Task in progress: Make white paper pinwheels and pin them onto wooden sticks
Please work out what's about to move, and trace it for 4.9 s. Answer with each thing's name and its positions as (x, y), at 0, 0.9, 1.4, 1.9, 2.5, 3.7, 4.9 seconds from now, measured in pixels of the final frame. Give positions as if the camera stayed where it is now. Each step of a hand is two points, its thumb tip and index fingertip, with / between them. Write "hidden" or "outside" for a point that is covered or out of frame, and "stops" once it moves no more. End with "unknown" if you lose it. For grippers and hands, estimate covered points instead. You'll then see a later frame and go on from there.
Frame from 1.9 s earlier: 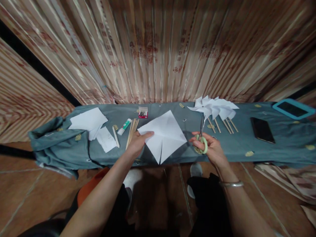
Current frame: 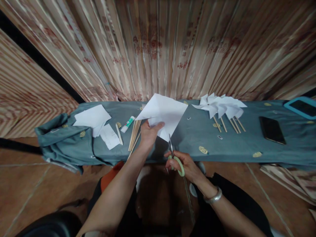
white paper square with diagonal slits: (163, 115) (165, 115) (166, 118) (167, 117) (167, 120) (169, 122) (172, 124)
scissors with pale green handles: (173, 156) (172, 154) (172, 153) (172, 153) (173, 152) (174, 151) (176, 150)
left hand: (164, 122)/(160, 119) (165, 124)/(162, 121) (167, 126)/(163, 123) (165, 127)/(162, 122) (167, 129)/(164, 125) (169, 132)/(165, 129) (172, 134)/(168, 131)
right hand: (167, 161)/(165, 158) (166, 160)/(166, 158) (164, 159)/(165, 156) (165, 159)/(165, 156) (166, 157)/(166, 155) (166, 154)/(166, 153) (167, 153)/(168, 154)

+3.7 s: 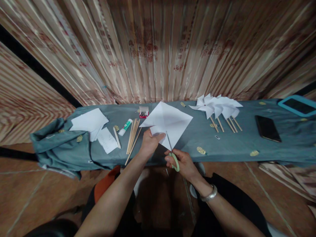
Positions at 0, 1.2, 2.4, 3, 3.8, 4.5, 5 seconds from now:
white paper square with diagonal slits: (166, 124) (169, 126) (163, 124) (176, 141) (174, 125) (154, 117) (159, 120)
scissors with pale green handles: (172, 153) (174, 152) (206, 136) (196, 137) (197, 132) (178, 155) (177, 155)
left hand: (166, 134)/(162, 132) (169, 136)/(166, 133) (161, 135)/(158, 129) (172, 148)/(172, 142) (166, 127)/(168, 126) (145, 118)/(145, 115) (148, 121)/(150, 117)
right hand: (164, 156)/(165, 156) (164, 155)/(166, 156) (198, 136)/(197, 137) (186, 144)/(188, 138) (186, 132)/(187, 130) (173, 161)/(169, 158) (172, 161)/(170, 161)

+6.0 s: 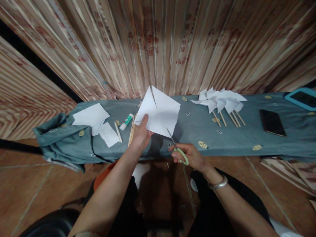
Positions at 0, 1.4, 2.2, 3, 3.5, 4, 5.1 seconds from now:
white paper square with diagonal slits: (158, 113) (166, 118) (167, 119) (168, 119) (167, 119) (156, 117) (176, 125)
scissors with pale green handles: (176, 147) (178, 147) (179, 146) (179, 145) (178, 145) (194, 141) (201, 127)
left hand: (147, 115)/(149, 110) (155, 118)/(155, 113) (157, 120)/(157, 115) (158, 120)/(158, 115) (157, 120)/(157, 114) (148, 116)/(147, 111) (158, 121)/(168, 124)
right hand: (170, 155)/(170, 154) (171, 153)/(170, 151) (171, 152)/(171, 150) (171, 152)/(172, 152) (170, 151)/(172, 152) (189, 145)/(187, 146) (188, 130)/(193, 128)

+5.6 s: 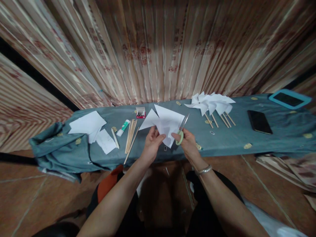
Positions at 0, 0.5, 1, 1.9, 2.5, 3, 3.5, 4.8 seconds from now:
white paper square with diagonal slits: (163, 123) (161, 123) (163, 122) (155, 116) (158, 118) (158, 117) (157, 117) (162, 118)
scissors with pale green handles: (182, 130) (180, 132) (180, 132) (165, 153) (168, 149) (167, 149) (167, 149) (168, 147)
left hand: (168, 135)/(163, 123) (161, 133)/(157, 122) (159, 130)/(157, 126) (157, 125)/(153, 121) (161, 128)/(155, 122) (161, 128)/(156, 124) (160, 128)/(155, 124) (163, 130)/(158, 126)
right hand: (172, 133)/(174, 131) (170, 135)/(173, 133) (170, 137)/(174, 137) (159, 157)/(157, 157) (161, 153)/(161, 156) (161, 153)/(161, 156) (160, 154)/(160, 155) (161, 151)/(162, 153)

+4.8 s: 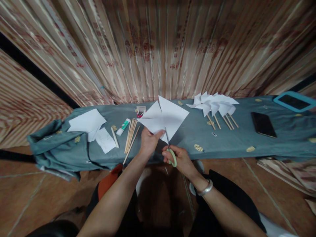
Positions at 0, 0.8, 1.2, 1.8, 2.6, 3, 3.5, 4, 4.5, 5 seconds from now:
white paper square with diagonal slits: (163, 118) (166, 121) (166, 121) (166, 122) (158, 123) (141, 121) (170, 140) (173, 137) (171, 136) (170, 138)
scissors with pale green handles: (169, 148) (171, 146) (171, 146) (171, 146) (166, 148) (164, 153) (194, 135) (200, 128) (201, 131) (206, 133)
left hand: (165, 131)/(159, 126) (169, 134)/(162, 130) (169, 134)/(162, 130) (168, 134)/(162, 131) (162, 134)/(157, 132) (148, 131)/(141, 124) (170, 146)/(163, 138) (169, 143)/(161, 135) (168, 141)/(158, 134) (164, 142)/(157, 135)
right hand: (161, 152)/(162, 154) (163, 150)/(165, 152) (163, 150)/(167, 153) (163, 150)/(166, 153) (155, 149)/(161, 156) (157, 162)/(163, 159) (195, 138)/(199, 135) (201, 131)/(204, 130) (201, 134)/(206, 131) (205, 137)/(211, 135)

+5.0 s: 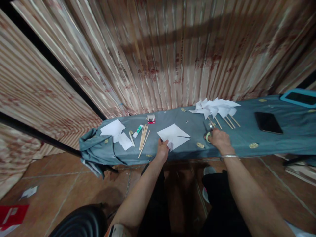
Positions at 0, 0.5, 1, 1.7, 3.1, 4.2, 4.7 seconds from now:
scissors with pale green handles: (208, 133) (201, 132) (201, 128) (199, 126) (196, 127) stops
green and white glue stick: (139, 130) (139, 130) (139, 130) (139, 130) (165, 130) (181, 123) (178, 126)
white glue stick cap: (135, 135) (135, 135) (135, 135) (135, 135) (158, 133) (155, 133) (155, 134)
left hand: (170, 140)/(164, 135) (163, 149)/(165, 136) (165, 145)/(171, 142) (167, 145)/(173, 141) (164, 134)/(165, 131) (155, 134)/(156, 127) (177, 148)/(176, 138)
right hand: (206, 136)/(213, 134) (203, 135)/(206, 132) (203, 129)/(207, 127) (198, 129)/(201, 129) (165, 131)/(164, 130) (177, 124)/(180, 126) (175, 131)/(177, 131)

